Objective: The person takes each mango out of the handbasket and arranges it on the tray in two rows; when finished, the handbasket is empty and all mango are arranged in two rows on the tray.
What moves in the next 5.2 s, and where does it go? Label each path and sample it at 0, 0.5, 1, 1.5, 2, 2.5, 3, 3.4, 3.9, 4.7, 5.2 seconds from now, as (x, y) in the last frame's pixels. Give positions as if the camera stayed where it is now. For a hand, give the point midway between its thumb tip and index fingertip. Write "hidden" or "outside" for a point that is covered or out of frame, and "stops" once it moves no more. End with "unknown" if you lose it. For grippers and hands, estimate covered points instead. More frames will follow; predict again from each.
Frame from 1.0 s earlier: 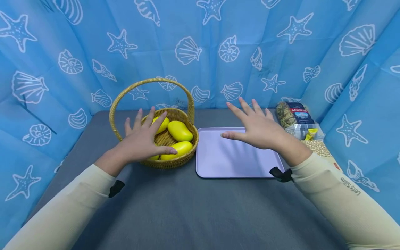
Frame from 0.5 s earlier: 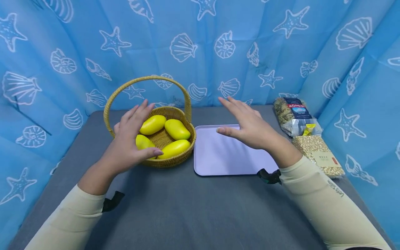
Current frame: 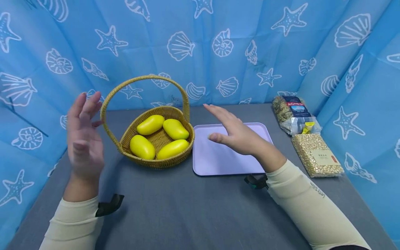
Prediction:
yellow mango: (173, 149) (173, 149) (173, 149) (173, 149) (173, 149) (165, 150) (163, 148) (163, 141) (177, 135) (207, 121) (216, 131)
left hand: (91, 113) (97, 120) (126, 131) (135, 135) stops
right hand: (210, 118) (199, 122) (192, 118) (189, 107) (175, 112) (163, 147) (164, 147) (164, 140) (180, 134) (211, 116) (220, 124)

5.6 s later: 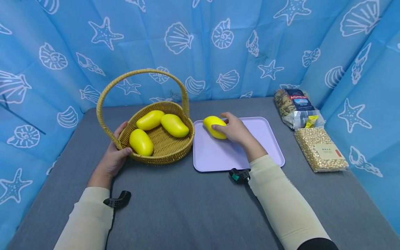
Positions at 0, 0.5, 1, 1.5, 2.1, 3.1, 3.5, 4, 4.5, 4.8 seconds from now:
right hand: (221, 120) (220, 123) (220, 123) (220, 125) (220, 125) (222, 105) (223, 99) (216, 97) (192, 112) (177, 115)

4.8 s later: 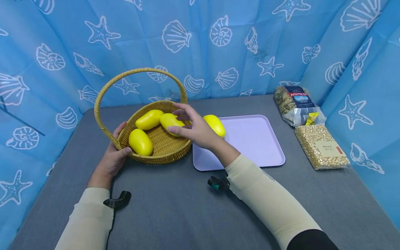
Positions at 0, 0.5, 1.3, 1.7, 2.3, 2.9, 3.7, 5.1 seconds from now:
yellow mango: (172, 124) (168, 122) (162, 131) (159, 128) (166, 125) (185, 127) (228, 115) (240, 125)
right hand: (175, 115) (163, 118) (164, 132) (162, 128) (169, 124) (188, 127) (231, 115) (244, 123)

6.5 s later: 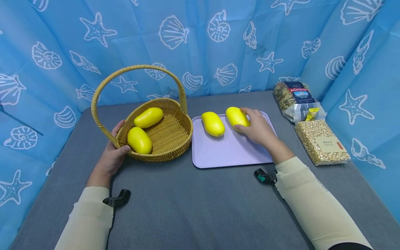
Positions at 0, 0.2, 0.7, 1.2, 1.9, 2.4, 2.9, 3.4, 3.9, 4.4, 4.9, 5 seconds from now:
right hand: (242, 117) (243, 117) (247, 108) (243, 99) (220, 111) (179, 127) (150, 130) (144, 133) (141, 139) (143, 142) stops

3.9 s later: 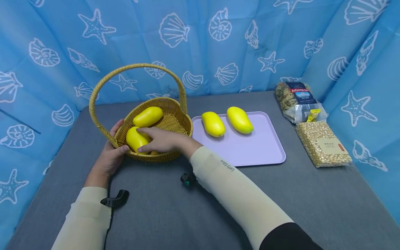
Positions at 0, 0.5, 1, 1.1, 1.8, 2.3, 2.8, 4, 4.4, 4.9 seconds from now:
yellow mango: (138, 140) (139, 144) (142, 145) (142, 145) (140, 143) (140, 129) (142, 131) (203, 145) (213, 150) (217, 150)
right hand: (141, 139) (142, 142) (145, 143) (144, 143) (143, 140) (144, 127) (149, 130) (209, 147) (219, 150) (222, 148)

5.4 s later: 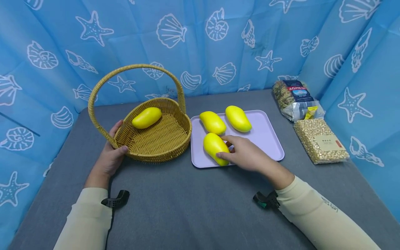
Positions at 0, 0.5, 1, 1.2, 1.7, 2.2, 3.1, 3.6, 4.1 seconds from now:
right hand: (222, 147) (222, 147) (223, 147) (223, 146) (226, 140) (231, 124) (214, 120) (186, 111) (171, 103)

